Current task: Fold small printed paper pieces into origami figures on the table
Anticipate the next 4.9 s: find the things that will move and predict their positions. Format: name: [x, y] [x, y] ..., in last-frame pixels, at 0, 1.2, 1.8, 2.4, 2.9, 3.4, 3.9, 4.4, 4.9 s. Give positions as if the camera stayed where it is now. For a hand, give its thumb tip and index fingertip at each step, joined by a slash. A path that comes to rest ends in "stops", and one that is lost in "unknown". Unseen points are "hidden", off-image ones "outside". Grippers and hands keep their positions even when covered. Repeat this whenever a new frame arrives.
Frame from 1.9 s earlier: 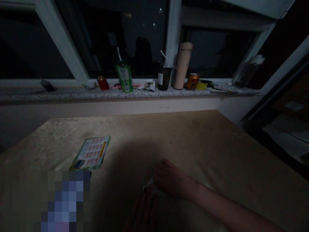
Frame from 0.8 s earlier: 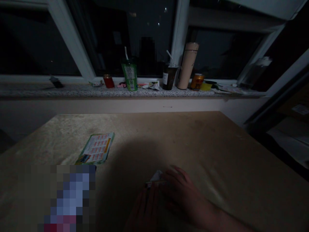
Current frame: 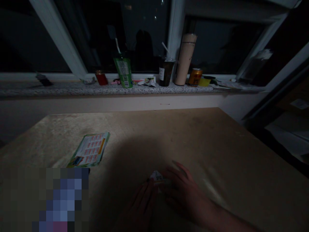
small folded printed paper: [157, 181] [159, 182] [158, 183] [158, 183] [157, 186] [159, 186] [158, 189] [155, 185] [155, 184]
left hand: [145, 212]/[157, 190] [148, 213]/[158, 189] [150, 213]/[151, 188] [154, 208]/[153, 185] [147, 190]/[151, 180] [144, 190]/[154, 187] [139, 194]/[154, 184] [153, 219]/[169, 193] [158, 223]/[170, 193]
right hand: [168, 196]/[160, 190] [174, 190]/[169, 188] [174, 190]/[168, 190] [171, 191]/[162, 178] [171, 191]/[163, 181] [173, 184]/[170, 186] [170, 189]/[169, 190] [169, 188]/[169, 191] [170, 186]/[169, 188]

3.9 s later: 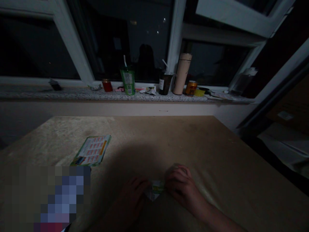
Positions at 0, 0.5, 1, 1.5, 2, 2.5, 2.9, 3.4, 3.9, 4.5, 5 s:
small folded printed paper: [154, 189] [152, 186] [153, 185] [153, 183] [152, 183] [152, 183] [153, 184] [150, 182] [150, 183] [150, 177] [150, 177]
left hand: [137, 195]/[152, 185] [149, 218]/[165, 193] [154, 223]/[166, 194] [153, 219]/[165, 192] [155, 220]/[165, 192] [155, 219]/[165, 192] [155, 223]/[165, 193] [150, 214]/[160, 184] [137, 199]/[147, 195] unknown
right hand: [166, 189]/[165, 191] [166, 189]/[166, 191] [166, 187]/[166, 188] [169, 187]/[166, 185] [163, 190]/[165, 184] [166, 187]/[166, 186] [168, 186]/[167, 185] [157, 199]/[152, 201] [150, 197]/[148, 191] [153, 197]/[147, 193] [153, 196]/[147, 192]

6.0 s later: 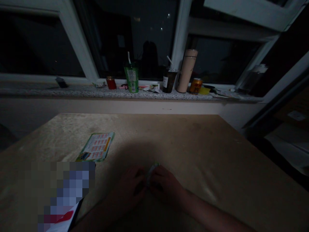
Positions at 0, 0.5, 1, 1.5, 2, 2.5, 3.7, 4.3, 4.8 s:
small folded printed paper: [151, 173] [148, 179] [148, 178] [147, 180] [146, 180] [148, 182] [153, 177] [155, 179] [156, 176]
left hand: [142, 188]/[149, 184] [143, 184]/[148, 183] [142, 183]/[148, 180] [142, 183]/[148, 179] [142, 185]/[148, 181] [140, 187]/[148, 181] [144, 186]/[151, 180] [145, 191]/[152, 180] [149, 183]/[155, 179]
right hand: [149, 188]/[147, 186] [154, 189]/[149, 186] [152, 189]/[148, 187] [149, 187]/[149, 187] [149, 187]/[149, 186] [153, 186]/[147, 187] [165, 188]/[157, 182] [164, 185]/[161, 185] [163, 180]/[162, 183]

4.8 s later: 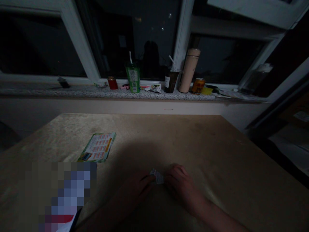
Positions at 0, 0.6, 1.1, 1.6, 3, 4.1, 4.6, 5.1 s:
small folded printed paper: [157, 177] [155, 178] [154, 177] hidden [148, 180] [153, 175] stops
left hand: [150, 184]/[157, 180] [149, 179]/[156, 173] [149, 177]/[155, 171] [145, 179]/[153, 175] [156, 221]/[156, 189] [158, 223]/[155, 183] [157, 226]/[157, 183] [155, 222]/[157, 184]
right hand: [165, 182]/[164, 185] [158, 179]/[157, 178] [156, 177]/[155, 176] [155, 176]/[154, 175] [156, 178]/[149, 171] [156, 182]/[153, 165] [161, 182]/[154, 161] [171, 178]/[158, 165]

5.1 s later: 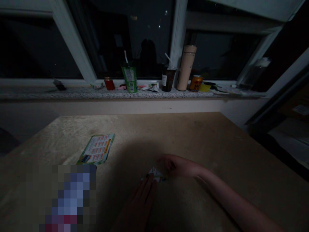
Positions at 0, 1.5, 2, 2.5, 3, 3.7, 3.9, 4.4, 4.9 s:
small folded printed paper: [155, 175] [157, 180] [154, 179] [154, 179] [155, 182] [153, 182] [157, 183] [156, 184] [157, 182]
left hand: [157, 222]/[157, 183] [144, 185]/[150, 181] [146, 183]/[151, 177] [145, 183]/[150, 178] [148, 187]/[154, 179] [149, 184]/[155, 179] [148, 186]/[157, 185] [146, 190]/[159, 188] [153, 208]/[161, 187]
right hand: [171, 177]/[158, 164] [164, 186]/[166, 182] [163, 184]/[164, 180] [165, 183]/[163, 184] [164, 184]/[163, 185] [161, 189]/[161, 187] [161, 186]/[162, 186] stops

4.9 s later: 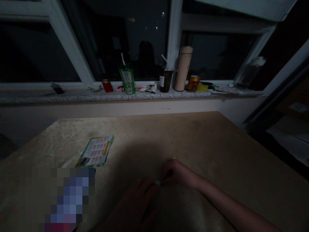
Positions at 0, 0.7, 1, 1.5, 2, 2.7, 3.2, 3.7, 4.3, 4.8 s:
small folded printed paper: [156, 183] [155, 183] [154, 183] [153, 182] [153, 182] [154, 183] [153, 182] [153, 181] [152, 176] [151, 178]
left hand: [152, 210]/[160, 188] [154, 208]/[161, 190] [153, 207]/[163, 189] [153, 207]/[163, 189] [154, 207]/[164, 189] [151, 204]/[162, 186] [143, 187]/[151, 177] [137, 194]/[151, 180] [137, 194]/[151, 179] [142, 188]/[148, 183]
right hand: [162, 187]/[162, 185] [163, 185]/[163, 183] [165, 183]/[162, 183] [166, 182]/[162, 182] [167, 181]/[162, 178] [164, 182]/[162, 178] [165, 176]/[161, 176] [157, 176]/[156, 173] [155, 184]/[152, 182] [154, 187]/[151, 184]

